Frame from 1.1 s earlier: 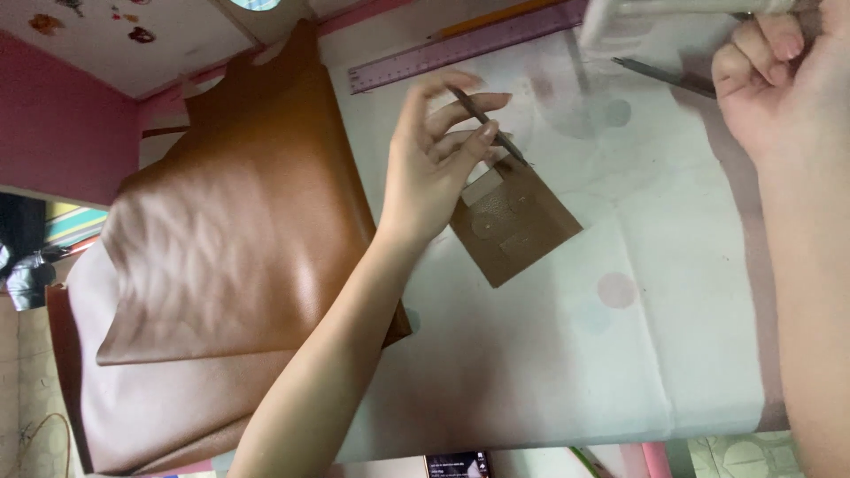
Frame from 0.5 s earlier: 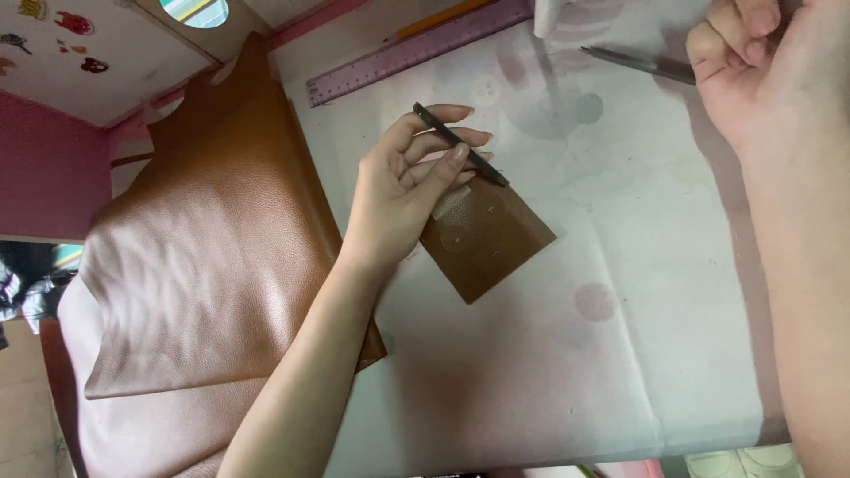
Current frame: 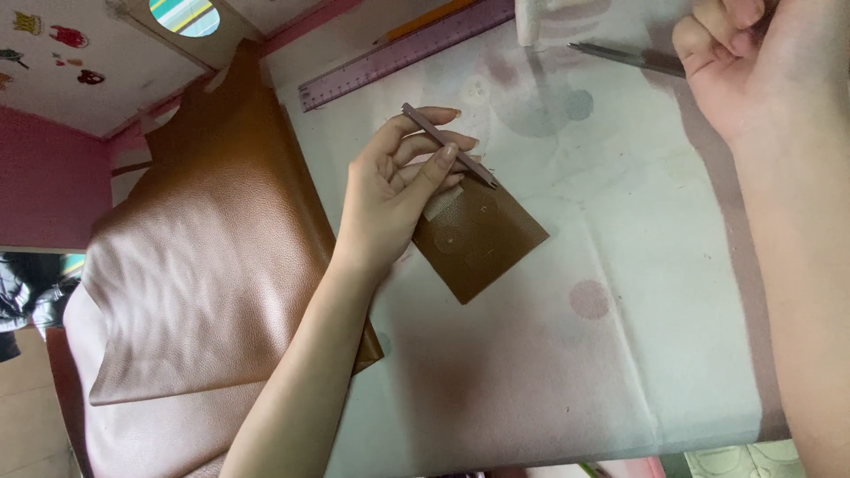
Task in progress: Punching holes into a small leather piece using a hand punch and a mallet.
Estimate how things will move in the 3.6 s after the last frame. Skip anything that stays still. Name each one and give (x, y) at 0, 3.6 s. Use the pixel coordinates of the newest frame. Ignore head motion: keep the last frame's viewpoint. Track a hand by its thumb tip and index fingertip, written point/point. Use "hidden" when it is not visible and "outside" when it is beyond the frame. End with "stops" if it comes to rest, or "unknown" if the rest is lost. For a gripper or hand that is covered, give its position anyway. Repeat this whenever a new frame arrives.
dark steel pronged hand punch: (449, 145) (444, 168)
left hand: (451, 150)/(453, 122) (461, 169)/(455, 165)
right hand: outside/(772, 5) (745, 21)/(771, 42)

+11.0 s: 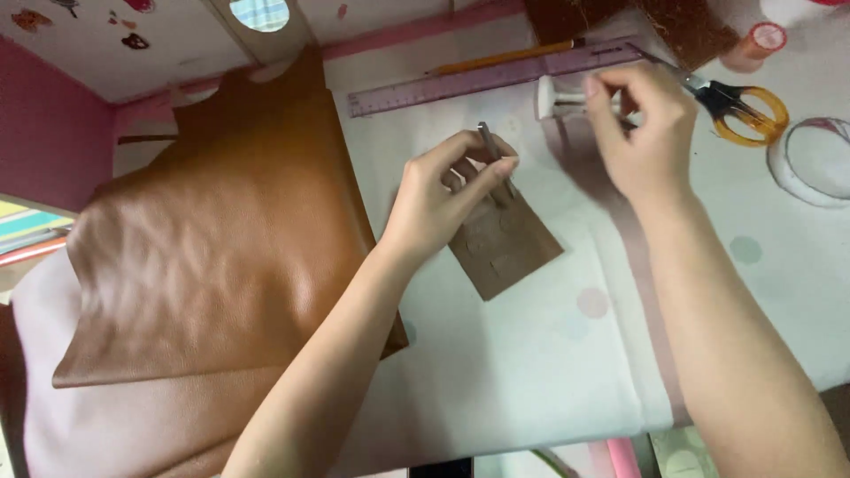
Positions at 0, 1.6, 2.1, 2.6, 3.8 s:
dark steel pronged hand punch: (497, 159) (503, 170) (516, 149) (500, 160) (482, 184)
left hand: (510, 166)/(508, 169) (517, 187)/(511, 178) (528, 169)/(520, 155) (527, 158)/(522, 144) (487, 179)/(500, 176)

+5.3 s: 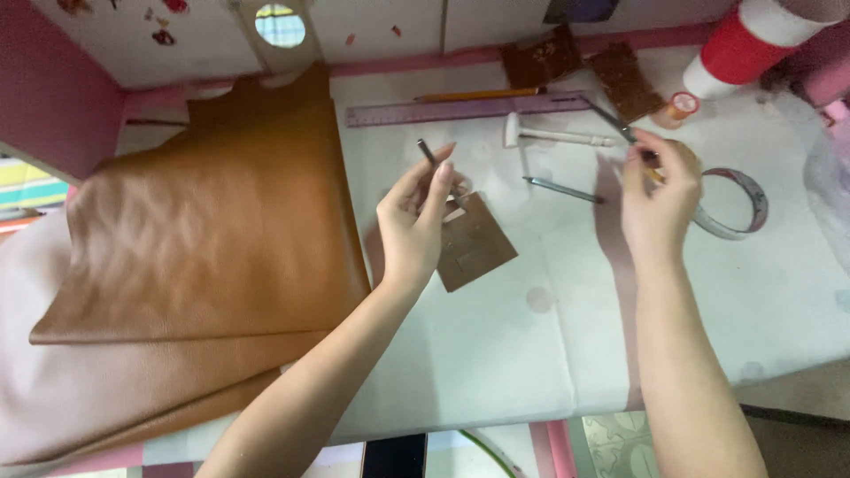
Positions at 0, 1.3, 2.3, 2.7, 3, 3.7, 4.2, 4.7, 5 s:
dark steel pronged hand punch: (440, 171) (474, 188) (545, 161) (535, 167) (537, 169) (527, 175) stops
small white mallet: (554, 134) (559, 120) (533, 124) stops
left hand: (445, 167)/(453, 148) (475, 182)/(486, 189) (523, 259)/(475, 178) (518, 261)/(472, 195) (518, 265)/(471, 201) (518, 262)/(469, 200) (519, 260)/(468, 190) (519, 261)/(469, 186) (520, 259)/(462, 183)
right hand: (636, 153)/(631, 135) (560, 124)/(560, 113) (560, 126)/(557, 142) (551, 146)/(539, 152) (550, 147)/(542, 161) (535, 151)/(530, 166) stops

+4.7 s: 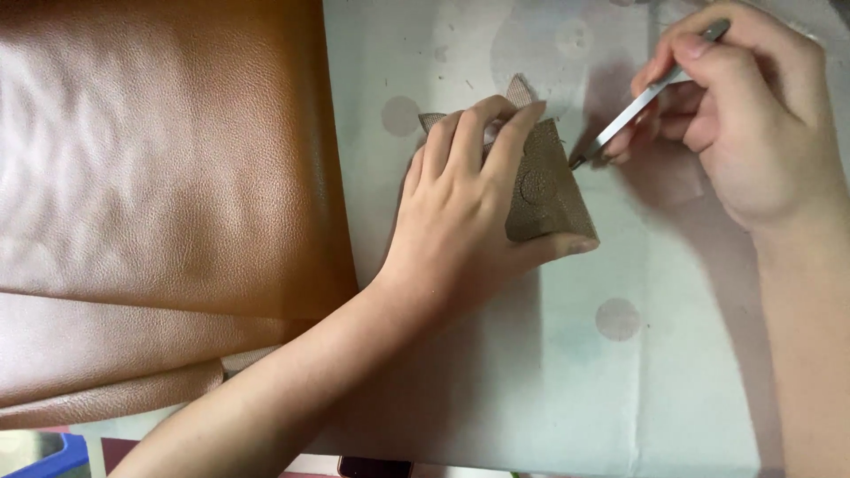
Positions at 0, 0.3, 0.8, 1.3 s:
dark steel pronged hand punch: (648, 96) (651, 94) (716, 58) (749, 36)
small brown leather piece: (529, 190) (526, 191) (532, 210) (526, 216)
left hand: (594, 249)/(536, 107) (597, 248)/(524, 99) (558, 188)/(522, 111) (540, 191)/(540, 119)
right hand: (680, 44)/(657, 81) (685, 39)/(665, 77) outside/(764, 13) outside

